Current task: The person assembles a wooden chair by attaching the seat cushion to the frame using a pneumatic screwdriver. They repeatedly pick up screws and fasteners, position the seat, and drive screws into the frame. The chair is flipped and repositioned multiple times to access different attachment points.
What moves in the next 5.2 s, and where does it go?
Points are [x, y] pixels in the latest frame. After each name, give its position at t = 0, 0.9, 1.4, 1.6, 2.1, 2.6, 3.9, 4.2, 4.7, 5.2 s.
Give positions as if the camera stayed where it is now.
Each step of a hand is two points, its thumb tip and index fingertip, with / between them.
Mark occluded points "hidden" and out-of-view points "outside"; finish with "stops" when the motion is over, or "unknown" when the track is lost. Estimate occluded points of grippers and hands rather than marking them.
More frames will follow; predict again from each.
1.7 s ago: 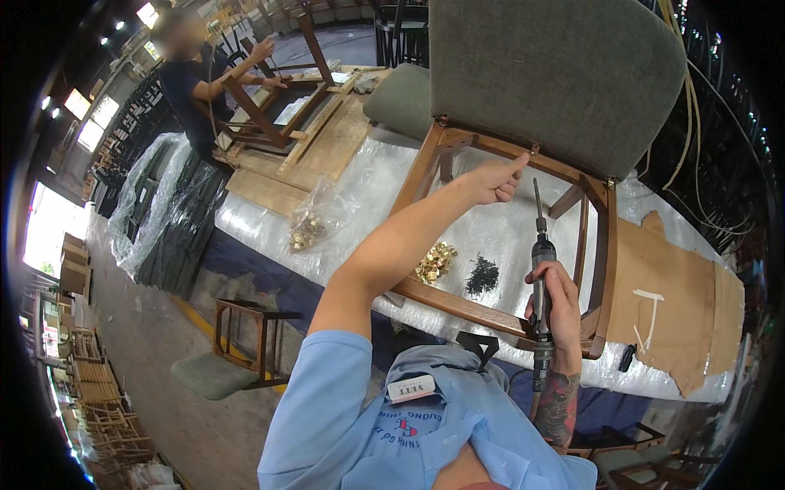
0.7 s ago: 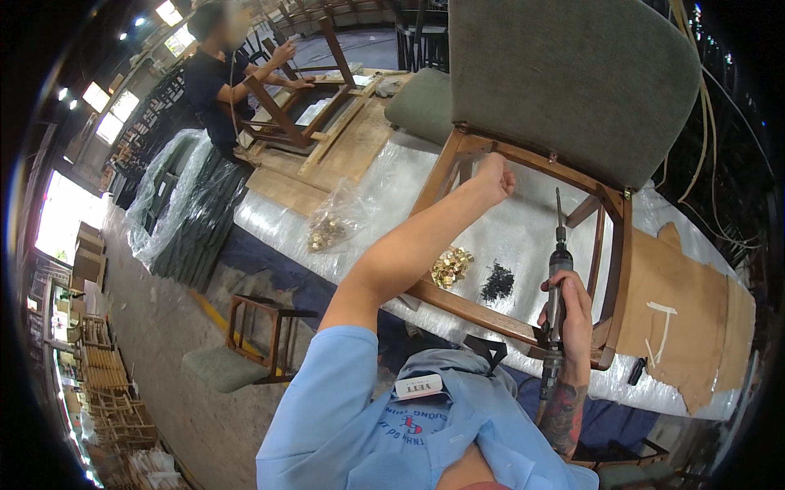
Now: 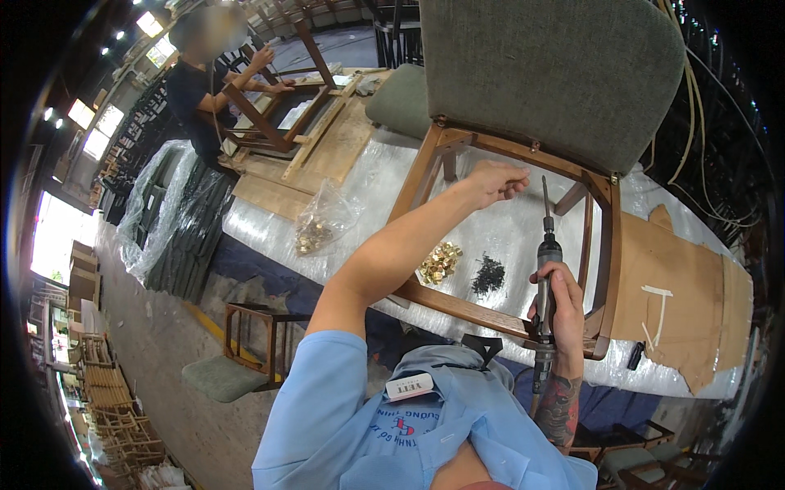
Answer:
grey pneumatic screwdriver: [547, 282] [544, 283] [547, 279] [549, 275] [555, 263] [554, 277] [541, 238] [539, 231] [533, 229] [533, 227]
left hand: [526, 170]/[523, 176] [536, 165]/[533, 175] [543, 161]/[536, 174] [544, 152]/[543, 166] [524, 145]/[534, 150] [517, 142]/[530, 139] [536, 154]/[526, 172] stops
right hand: [558, 269]/[539, 275] [555, 270]/[536, 278] [562, 269]/[544, 276] [571, 264]/[551, 270] [573, 254]/[552, 255] [574, 265]/[553, 266] [558, 212]/[539, 223] [554, 206]/[536, 216] [551, 205]/[531, 215] [546, 193]/[529, 188]

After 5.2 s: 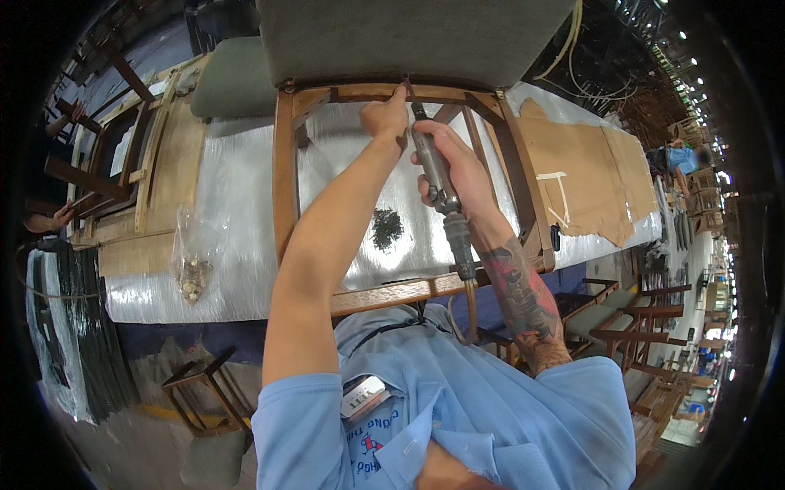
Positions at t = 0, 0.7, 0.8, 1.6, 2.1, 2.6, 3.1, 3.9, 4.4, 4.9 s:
grey pneumatic screwdriver: [437, 171] [450, 182] [446, 164] [342, 229] [303, 239] [300, 233] [299, 227] [304, 224] [296, 233] [294, 241]
left hand: [406, 87]/[396, 110] [392, 89]/[399, 105] [394, 92]/[402, 108] [245, 157]/[255, 155] [244, 155]/[251, 151] [263, 159]/[274, 162] [251, 166]/[256, 172] [234, 171]/[238, 163] [221, 165]/[232, 165] [212, 158]/[224, 172]
right hand: [443, 131]/[418, 130] [439, 125]/[422, 121] [447, 123]/[427, 123] [341, 207]/[318, 216] [294, 225]/[286, 235] [294, 218]/[285, 232] [289, 208]/[283, 223] [295, 207]/[297, 230] [284, 218]/[294, 240] [284, 224]/[293, 247]

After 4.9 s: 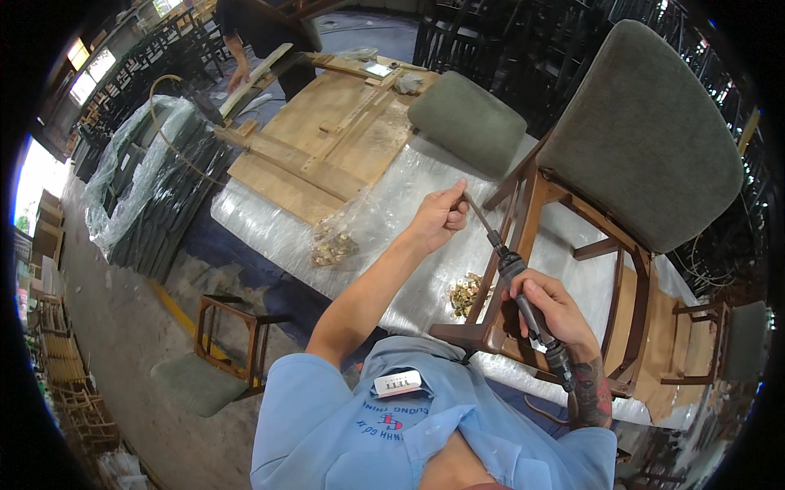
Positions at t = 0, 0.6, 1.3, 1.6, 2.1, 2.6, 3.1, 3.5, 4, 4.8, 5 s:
grey pneumatic screwdriver: [522, 294] [528, 300] [533, 305] [541, 301] [646, 305] [707, 357] [718, 286] [708, 274] [704, 248] [703, 233] [712, 253]
left hand: [462, 180]/[463, 199] [469, 181]/[468, 200] [475, 184]/[480, 205] [551, 255]/[525, 291] [652, 264]/[638, 301] [681, 315]/[652, 358] [590, 270]/[577, 265] [595, 282]/[585, 288] [584, 288]/[573, 286] [605, 255]/[603, 251] [618, 234]/[618, 239]
right hand: [528, 279]/[514, 297] [535, 283]/[520, 300] [544, 288]/[524, 301] [576, 285]/[542, 252] [618, 436]/[599, 376] [719, 377]/[730, 347] [713, 268]/[717, 256] [698, 257]/[701, 248] [689, 239]/[693, 236] [687, 227]/[691, 216] [701, 241]/[704, 230]

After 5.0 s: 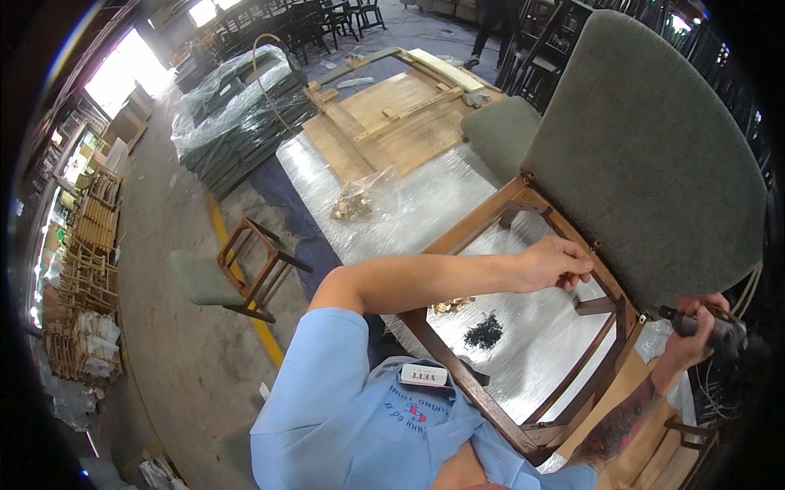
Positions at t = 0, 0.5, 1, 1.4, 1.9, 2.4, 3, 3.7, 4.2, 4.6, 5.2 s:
grey pneumatic screwdriver: [711, 328] [687, 365] [686, 370] [667, 226] [605, 165] [525, 139] [659, 197] [686, 259] [690, 255] [675, 224] [662, 234]
left hand: [589, 263]/[589, 270] [593, 258]/[588, 275] [582, 243]/[579, 278] [545, 278]/[552, 283] [572, 299]/[566, 307] [545, 312]/[548, 309] [562, 216]/[564, 217] [577, 232]/[576, 245] [576, 232]/[578, 260] [568, 277]/[560, 279] [535, 372]/[526, 364]
right hand: [701, 309]/[708, 297] [687, 368]/[709, 329] [693, 357]/[706, 312] [648, 199]/[648, 172] [574, 151]/[580, 140] [511, 127]/[517, 131] [640, 172]/[644, 167] [683, 226]/[688, 220] [690, 225]/[691, 223] [657, 206]/[656, 208] [639, 218]/[634, 221]

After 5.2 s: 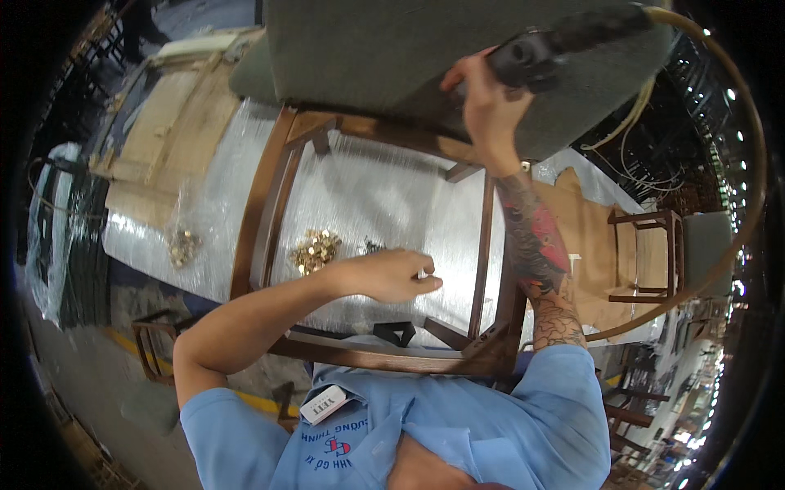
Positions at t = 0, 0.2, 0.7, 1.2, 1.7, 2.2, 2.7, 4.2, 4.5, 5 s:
grey pneumatic screwdriver: [509, 66] [469, 34] [610, 198] [540, 229] [498, 246] stops
wooden chair with grey-green backrest: [411, 137] [411, 137] [411, 137] [411, 137] [249, 170] [142, 438] [243, 433] hidden hidden hidden
left hand: [440, 285]/[429, 277] [468, 302]/[439, 309] [437, 363]/[424, 334] [273, 172]/[250, 168] [183, 277]/[185, 267] [224, 466]/[231, 462] [318, 406]/[325, 398] [352, 317]/[351, 325] [528, 272]/[526, 257] [537, 267]/[536, 248]
right hand: [466, 62]/[460, 69] [440, 34]/[445, 44] [642, 206]/[629, 179] [526, 174]/[500, 169] [573, 177]/[521, 176] unknown

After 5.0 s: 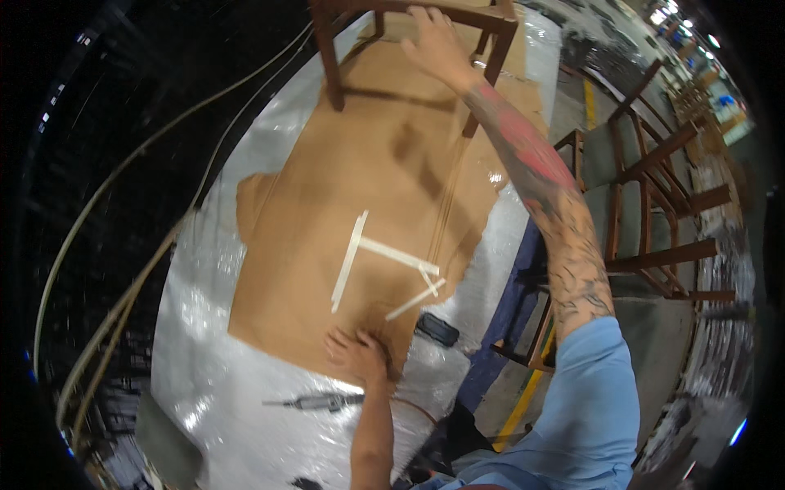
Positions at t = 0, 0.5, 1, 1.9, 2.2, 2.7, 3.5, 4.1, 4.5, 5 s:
wooden chair with grey-green backrest: [411, 22] [427, 1] [460, 61] [439, 118] [501, 131] outside outside [234, 486] outside outside
left hand: [359, 333]/[332, 329] [358, 333]/[333, 329] [353, 331]/[334, 322] [336, 331]/[323, 326] [282, 338]/[281, 322] outside outside outside outside outside
right hand: [402, 34]/[412, 10] [421, 35]/[439, 23] [513, 78]/[557, 70] [584, 126]/[582, 129] [612, 208]/[599, 214] [649, 346]/[638, 329] outside outside/[249, 480] outside outside

